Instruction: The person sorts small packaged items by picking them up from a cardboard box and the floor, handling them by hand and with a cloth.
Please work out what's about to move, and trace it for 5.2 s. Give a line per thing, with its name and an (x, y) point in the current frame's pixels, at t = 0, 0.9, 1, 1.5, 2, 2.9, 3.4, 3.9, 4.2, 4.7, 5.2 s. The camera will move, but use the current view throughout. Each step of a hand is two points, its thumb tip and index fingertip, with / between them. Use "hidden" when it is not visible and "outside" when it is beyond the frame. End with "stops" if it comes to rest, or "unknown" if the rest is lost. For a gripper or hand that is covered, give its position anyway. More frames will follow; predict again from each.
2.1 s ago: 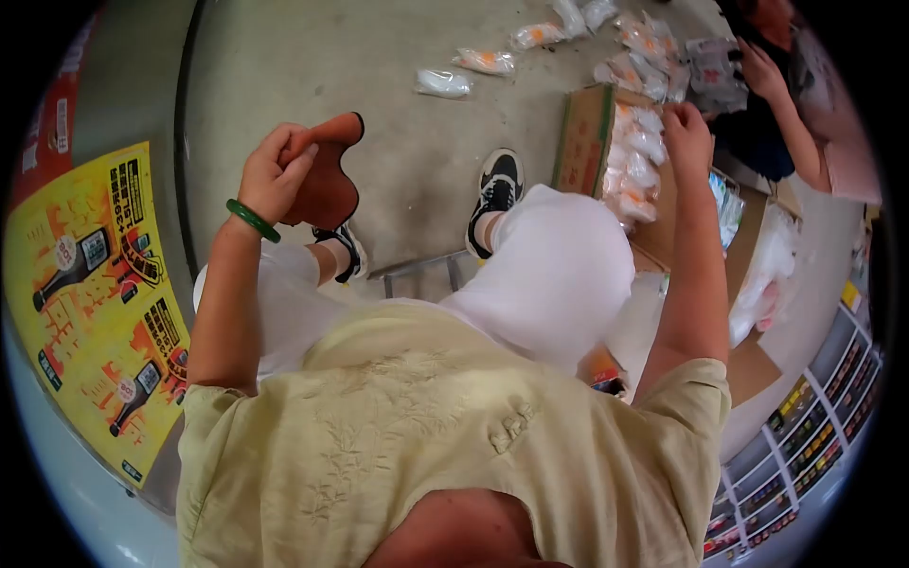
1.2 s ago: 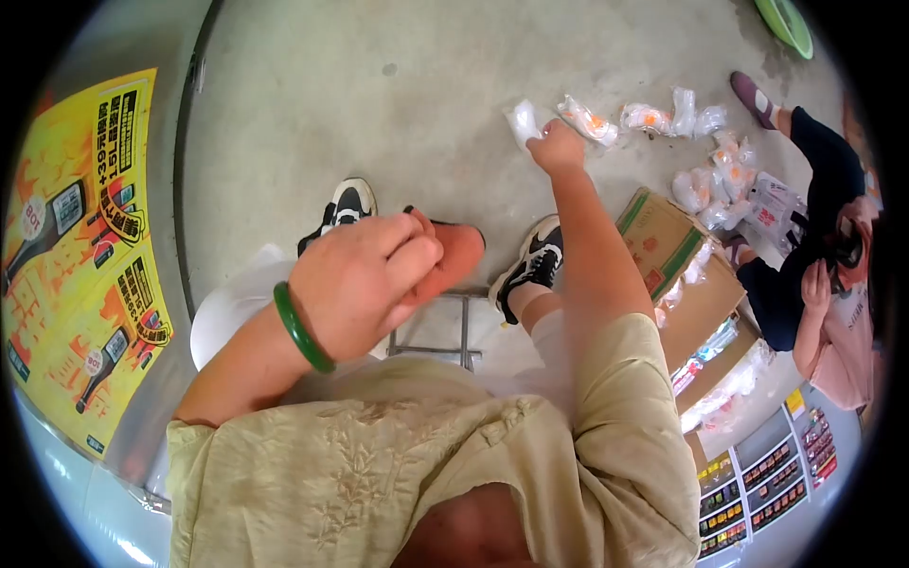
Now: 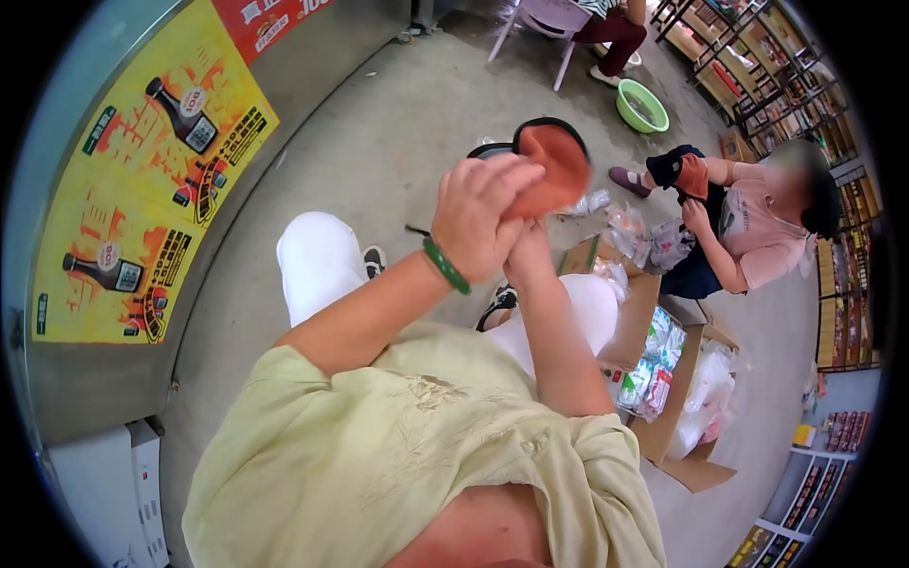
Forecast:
rust-orange cloth with black trim: (547, 168) (500, 110) (530, 147) (424, 187) (526, 206) (465, 258) (520, 227) (476, 195) (567, 197) (435, 210) (516, 202)
clear packet of white items with orange label: (537, 166) (524, 196) (523, 206) (557, 193) (560, 207) (566, 200) (565, 226) (550, 213) (560, 211) (578, 208) (527, 227)
left hand: (518, 206)/(532, 167) (464, 159)/(489, 109) (484, 195)/(517, 153) (406, 142)/(433, 127) (505, 234)/(537, 207) (466, 222)/(484, 223) (532, 195)/(562, 187) (473, 167)/(498, 158) (542, 221)/(573, 204) (429, 192)/(445, 180) (505, 201)/(530, 196)
right hand: (515, 184)/(503, 160) (532, 206)/(538, 155) (533, 206)/(532, 159) (587, 191)/(570, 153) (580, 192)/(557, 176) (600, 185)/(594, 171) (576, 188)/(556, 169) (569, 193)/(560, 185) (587, 187)/(567, 168) (626, 184)/(587, 169) (505, 229)/(507, 197)

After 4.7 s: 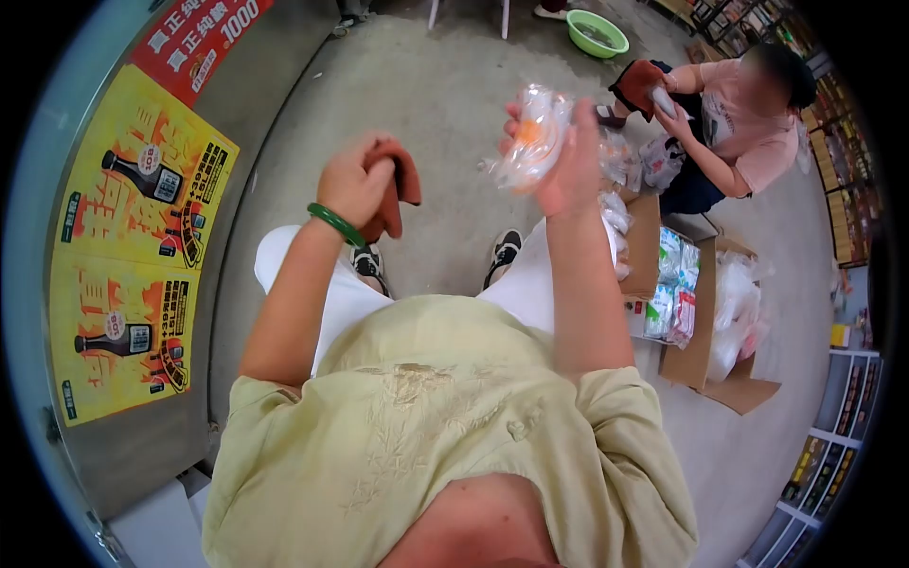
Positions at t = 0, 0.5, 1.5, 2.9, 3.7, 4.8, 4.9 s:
rust-orange cloth with black trim: (392, 185) (457, 151) (414, 192) (383, 203) (419, 219) (428, 165) (428, 168)
clear packet of white items with orange label: (533, 139) (483, 173) (512, 130) (646, 272) (609, 267) hidden hidden
left hand: (381, 169)/(393, 152) (445, 153)/(469, 141) (412, 157)/(431, 142) (373, 164)/(383, 161) (414, 188)/(421, 186) (413, 168)/(421, 159) (410, 172)/(420, 163)
right hand: (577, 101)/(532, 97) (460, 183)/(454, 150) (550, 104)/(508, 100) (661, 264)/(668, 272) (603, 281)/(603, 275) (508, 166)/(503, 154) (506, 169)/(501, 157)

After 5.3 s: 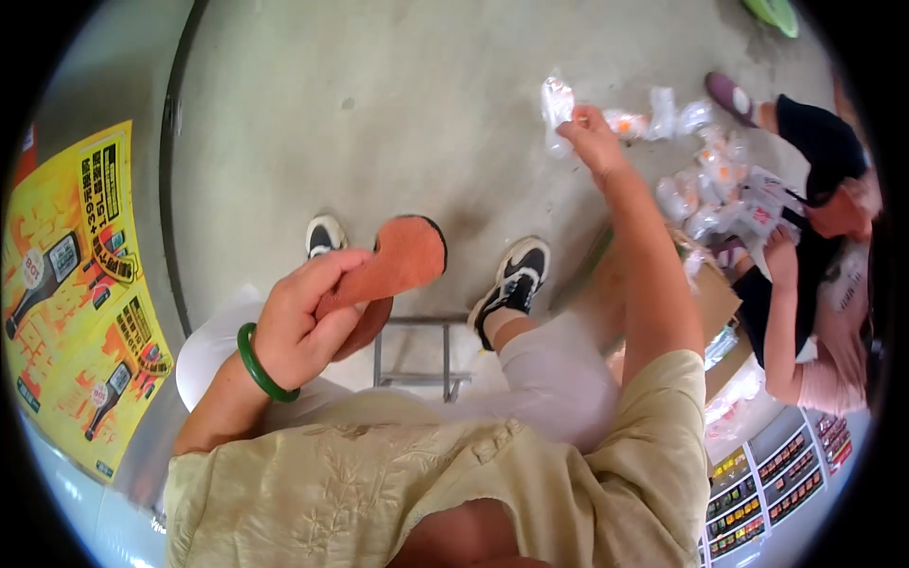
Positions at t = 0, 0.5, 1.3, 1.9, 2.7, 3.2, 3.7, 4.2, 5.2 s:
rust-orange cloth with black trim: (391, 273) (359, 318) outside outside (406, 539) outside (361, 527) outside outside
clear packet of white items with orange label: (558, 111) (602, 213) (502, 490) outside (578, 560) outside outside outside outside
left hand: (346, 302)/(368, 261) (338, 314)/(354, 286) outside outside (396, 548)/(424, 544) outside outside/(389, 562) outside outside
right hand: (565, 127)/(571, 111) (617, 279)/(588, 167) (411, 550)/(364, 530) outside outside outside outside outside outside

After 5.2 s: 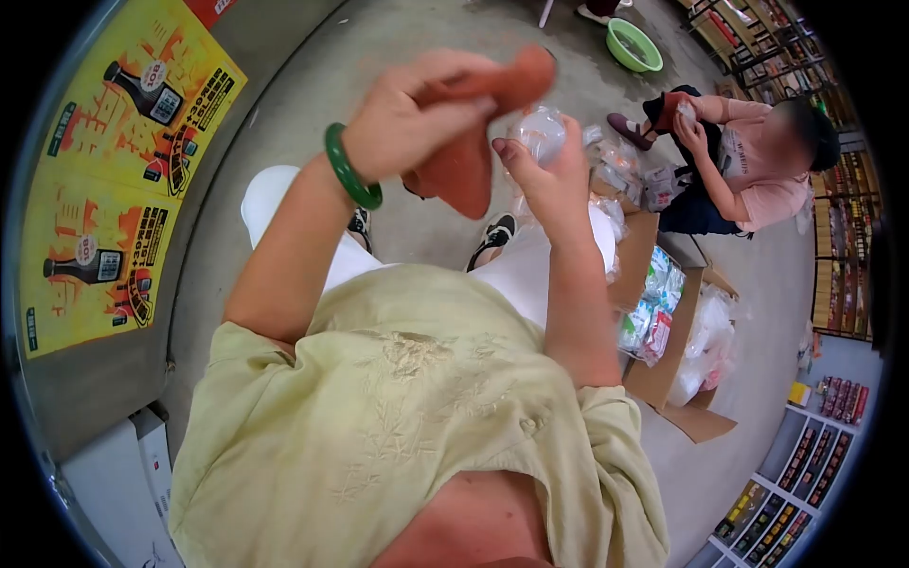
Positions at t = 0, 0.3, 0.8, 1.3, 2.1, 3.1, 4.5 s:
rust-orange cloth with black trim: (469, 142) (505, 148) (436, 124) (520, 181) (506, 202) (461, 154) (525, 105)
clear packet of white items with orange label: (537, 139) (515, 178) (516, 155) (574, 148) (564, 121) (516, 124) (553, 120)
left hand: (482, 112)/(499, 78) (491, 143)/(509, 127) (447, 77)/(460, 65) (488, 204)/(513, 198) (516, 182)/(526, 171) (479, 111)/(495, 94) (524, 134)/(528, 114)
right hand: (507, 140)/(538, 120) (493, 164)/(499, 130) (560, 117)/(514, 115) (606, 138)/(578, 123) (605, 109)/(587, 97) (544, 113)/(518, 97) (578, 124)/(546, 101)

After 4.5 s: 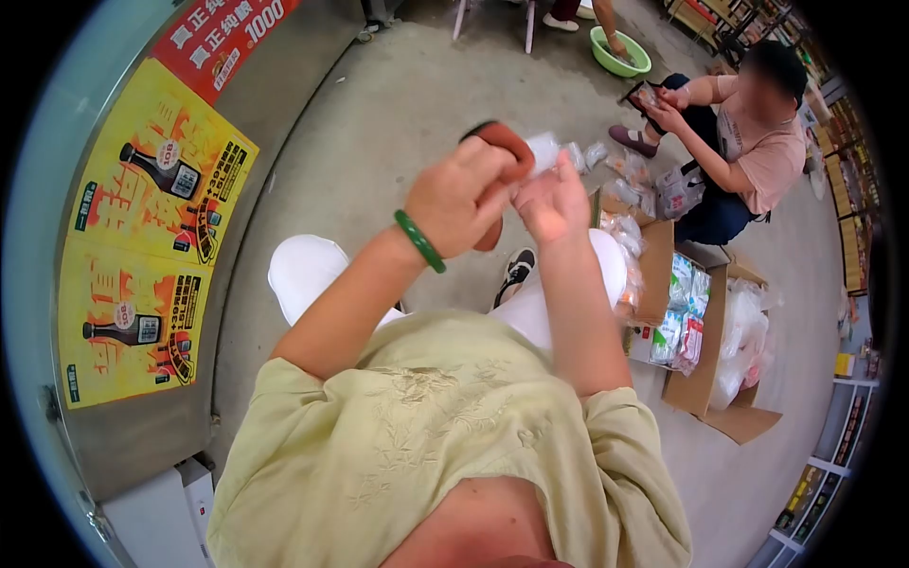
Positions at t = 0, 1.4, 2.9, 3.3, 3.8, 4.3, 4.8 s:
rust-orange cloth with black trim: (500, 156) (398, 186) (429, 245) (411, 213) (499, 181) (434, 244) (452, 268)
clear packet of white items with orange label: (541, 156) (472, 209) (472, 225) (487, 198) (515, 182) (538, 168) (515, 175)
left hand: (504, 184)/(504, 165) (405, 160)/(417, 142) (450, 207)/(455, 186) (413, 152)/(431, 135) (492, 217)/(504, 184) (440, 215)/(446, 200) (462, 196)/(492, 207)
right hand: (565, 155)/(531, 138) (473, 239)/(465, 201) (475, 249)/(462, 210) (523, 167)/(490, 162) (501, 182)/(484, 172) (576, 155)/(562, 139) (553, 154)/(528, 140)

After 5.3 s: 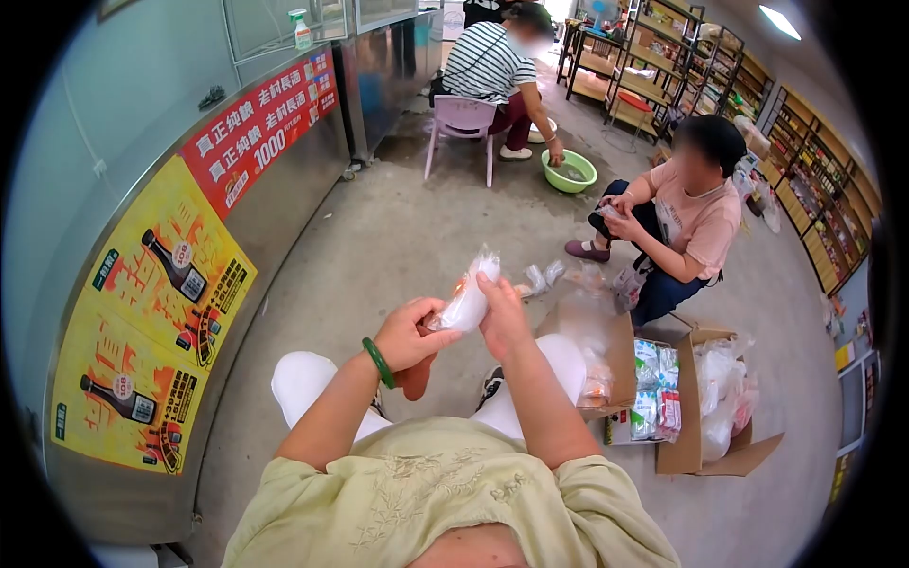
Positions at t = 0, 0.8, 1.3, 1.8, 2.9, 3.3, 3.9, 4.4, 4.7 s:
rust-orange cloth with black trim: (416, 369) (425, 369) (431, 364) (416, 367) (441, 345) (459, 317) (411, 357) (398, 342) (434, 321)
clear packet of white items with orange label: (469, 297) (495, 284) (458, 281) (461, 286) (490, 283) (506, 282) (504, 278) (483, 295) (465, 294)
left hand: (448, 332)/(447, 316) (435, 343)/(440, 328) (433, 308)/(447, 314) (418, 307)/(442, 320) (440, 308)/(441, 292) (458, 352)/(465, 340) (416, 330)/(421, 317) (402, 310)/(405, 297) (439, 311)/(443, 283)
right hand: (484, 272)/(475, 271) (513, 268)/(510, 263) (479, 288)/(471, 260) (474, 305)/(463, 269) (517, 266)/(501, 260) (530, 270)/(512, 263) (513, 273)/(506, 257) (497, 276)/(483, 268) (464, 285)/(447, 277)

